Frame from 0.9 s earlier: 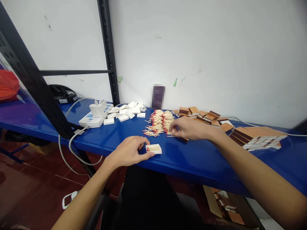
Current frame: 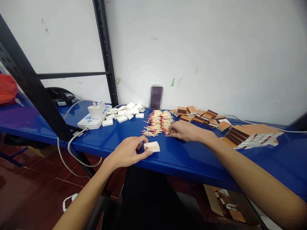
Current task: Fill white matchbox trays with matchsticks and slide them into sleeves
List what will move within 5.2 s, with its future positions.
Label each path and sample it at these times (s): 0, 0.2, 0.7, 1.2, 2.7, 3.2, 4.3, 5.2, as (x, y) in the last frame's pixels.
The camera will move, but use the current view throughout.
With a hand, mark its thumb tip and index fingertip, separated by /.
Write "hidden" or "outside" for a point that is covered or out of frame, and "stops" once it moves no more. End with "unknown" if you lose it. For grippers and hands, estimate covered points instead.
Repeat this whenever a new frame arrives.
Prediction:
red-tipped matchstick: (168, 135) (168, 135) (160, 139) hidden hidden hidden hidden hidden
right hand: (171, 135)/(171, 136) (172, 135)/(170, 136) (162, 140)/(162, 141) (168, 132)/(166, 133) (167, 127)/(168, 129) (171, 133)/(170, 135) (171, 132)/(168, 131) (169, 132)/(167, 133)

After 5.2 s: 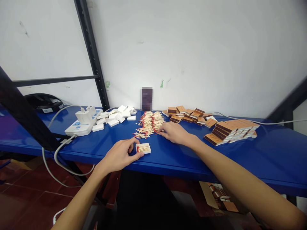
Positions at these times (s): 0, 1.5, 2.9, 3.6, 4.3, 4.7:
left hand: (144, 153)/(139, 149) (144, 152)/(138, 149) (144, 155)/(138, 150) (144, 155)/(138, 149) (129, 144)/(134, 144) (128, 142)/(128, 147)
right hand: (160, 133)/(159, 134) (144, 142)/(146, 145) (144, 133)/(146, 136) (148, 136)/(150, 138) (152, 136)/(153, 137) (151, 138)/(152, 139)

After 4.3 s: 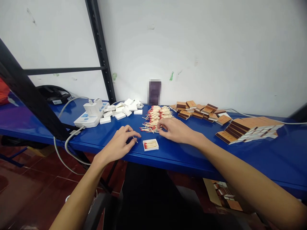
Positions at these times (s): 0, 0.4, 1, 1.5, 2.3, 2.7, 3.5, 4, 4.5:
red-tipped matchstick: hidden hidden hidden hidden hidden hidden (134, 124) (135, 130) (140, 134)
left hand: (137, 138)/(141, 137) (136, 136)/(135, 140) (141, 132)/(143, 135) (144, 135)/(145, 140) (141, 131)/(143, 138) (141, 132)/(141, 130) (135, 124)/(138, 119) (138, 129)/(134, 128) (140, 135)/(136, 135)
right hand: (160, 130)/(160, 131) (159, 132)/(159, 133) (157, 138)/(158, 140) (153, 134)/(155, 136) (155, 135)/(156, 136) (154, 131)/(153, 132) (150, 131)/(150, 133) (153, 132)/(155, 135) (149, 143)/(153, 144)

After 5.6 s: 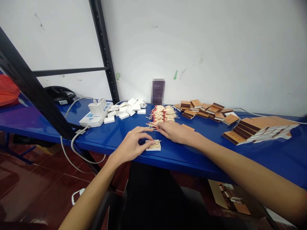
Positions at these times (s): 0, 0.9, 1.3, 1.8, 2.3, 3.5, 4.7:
left hand: (154, 141)/(155, 143) (152, 151)/(154, 142) (154, 151)/(155, 145) (153, 151)/(151, 145) (153, 150)/(145, 143) (152, 147)/(151, 138) (155, 146)/(152, 143)
right hand: (158, 130)/(159, 132) (160, 142)/(163, 145) (158, 137)/(160, 139) (154, 129)/(153, 130) (157, 131)/(157, 133) (157, 140)/(159, 143) (167, 135)/(170, 136)

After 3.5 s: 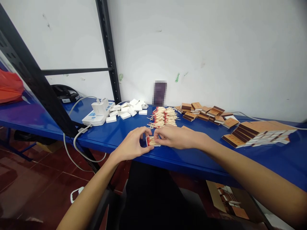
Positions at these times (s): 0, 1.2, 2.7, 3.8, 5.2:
right hand: (158, 140)/(160, 142) (168, 135)/(170, 137) (161, 135)/(162, 137) (168, 129)/(163, 130) (156, 143)/(156, 144)

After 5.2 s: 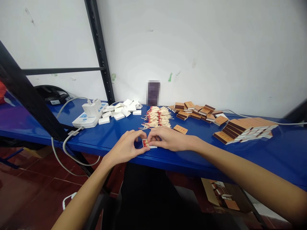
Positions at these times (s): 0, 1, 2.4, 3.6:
white matchbox tray: (149, 144) (151, 144) (151, 146) (155, 146)
brown matchbox sleeve: (180, 129) (169, 145) (164, 145) (164, 147)
left hand: (150, 148)/(147, 142) (151, 148)/(158, 144) stops
right hand: (149, 144)/(150, 145) (173, 151)/(169, 144) (168, 150)/(167, 144) (168, 151)/(166, 144)

